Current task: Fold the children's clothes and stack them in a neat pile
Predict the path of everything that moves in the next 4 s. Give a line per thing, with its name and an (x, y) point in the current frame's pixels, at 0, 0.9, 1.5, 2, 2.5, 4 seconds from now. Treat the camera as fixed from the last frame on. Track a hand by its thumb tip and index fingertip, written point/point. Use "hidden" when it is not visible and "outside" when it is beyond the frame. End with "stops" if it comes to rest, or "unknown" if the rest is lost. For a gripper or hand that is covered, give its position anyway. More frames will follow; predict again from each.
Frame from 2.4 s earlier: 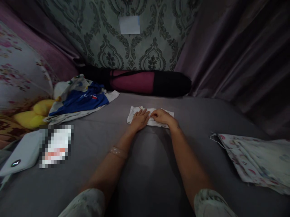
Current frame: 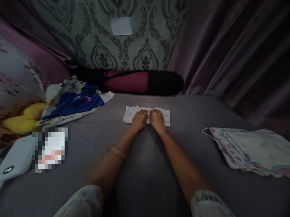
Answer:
left hand: (147, 116)/(148, 111) (141, 113)/(137, 108) (134, 112)/(131, 108) (137, 111)/(134, 106) (137, 113)/(134, 108) (146, 116)/(145, 111)
right hand: (152, 114)/(150, 112) (153, 115)/(154, 109) (161, 114)/(162, 109) (158, 112)/(160, 107) (157, 114)/(160, 109) (148, 116)/(149, 110)

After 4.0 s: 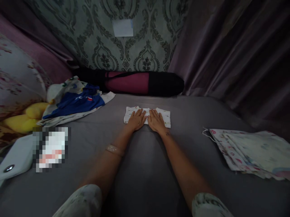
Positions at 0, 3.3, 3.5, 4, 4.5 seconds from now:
left hand: (146, 117)/(145, 112) (119, 107)/(122, 106) (120, 108)/(122, 106) (128, 108)/(131, 105) (135, 116)/(138, 111)
right hand: (149, 117)/(149, 110) (122, 114)/(124, 108) (122, 117)/(123, 111) (131, 113)/(131, 106) (136, 116)/(136, 110)

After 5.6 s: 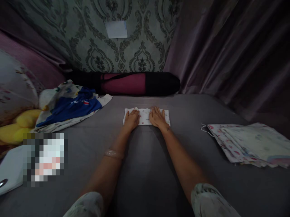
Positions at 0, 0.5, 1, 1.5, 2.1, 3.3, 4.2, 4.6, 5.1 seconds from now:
white patterned baby shirt: (146, 117) (146, 116) (146, 117) (147, 116) (147, 116) (147, 115) (152, 132) (151, 135) (150, 133)
left hand: (139, 116)/(140, 112) (139, 116)/(140, 112) (139, 116)/(140, 113) (138, 115)/(138, 112) (138, 115)/(135, 110) (131, 110)/(130, 110) (125, 136)/(133, 135) (121, 146)/(131, 141) (145, 129)/(147, 125)
right hand: (151, 113)/(151, 107) (150, 114)/(151, 109) (157, 113)/(158, 109) (161, 111)/(164, 107) (161, 112)/(161, 110) (163, 109)/(162, 107) (178, 135)/(169, 136) (181, 143)/(168, 143) (152, 129)/(149, 123)

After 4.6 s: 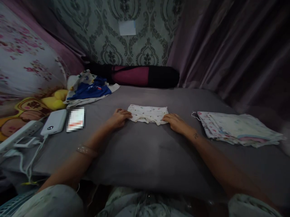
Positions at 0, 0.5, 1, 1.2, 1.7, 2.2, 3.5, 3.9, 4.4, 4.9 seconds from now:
left hand: (125, 119)/(132, 118) (144, 109)/(146, 107) (147, 116)/(147, 109) (147, 117)/(146, 109) (148, 117)/(140, 107) (142, 113)/(138, 107) (139, 111)/(137, 107) (135, 109)/(136, 105) (135, 108)/(135, 105) (133, 108)/(135, 105)
right hand: (171, 122)/(161, 122) (150, 110)/(148, 106) (149, 114)/(148, 107) (149, 114)/(148, 108) (155, 112)/(159, 108) (157, 113)/(160, 108) (158, 112)/(162, 108) (150, 112)/(151, 107) (149, 112)/(151, 107) (143, 112)/(146, 107)

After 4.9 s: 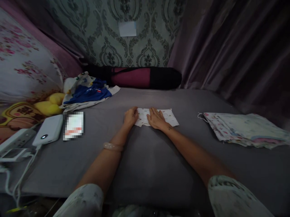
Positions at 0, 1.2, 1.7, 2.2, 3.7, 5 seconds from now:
left hand: (136, 111)/(138, 108) (129, 109)/(132, 105) (127, 109)/(128, 104) (126, 109)/(127, 104) (130, 109)/(134, 106) (143, 115)/(146, 112)
right hand: (148, 115)/(150, 109) (138, 114)/(141, 109) (137, 115)/(140, 109) (132, 114)/(136, 108) (137, 115)/(139, 110) (148, 113)/(148, 108)

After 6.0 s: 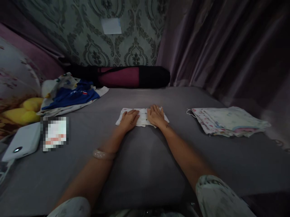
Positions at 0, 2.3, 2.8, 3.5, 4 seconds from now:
white patterned baby shirt: (143, 117) (142, 117) (142, 116) (168, 112) (217, 113)
left hand: (138, 116)/(140, 112) (125, 112)/(121, 112) (126, 113)/(122, 115) (152, 104)/(147, 106) (197, 104)/(190, 105)
right hand: (148, 110)/(151, 107) (158, 113)/(159, 113) (160, 114)/(160, 115) (187, 105)/(189, 105) (242, 104)/(249, 105)

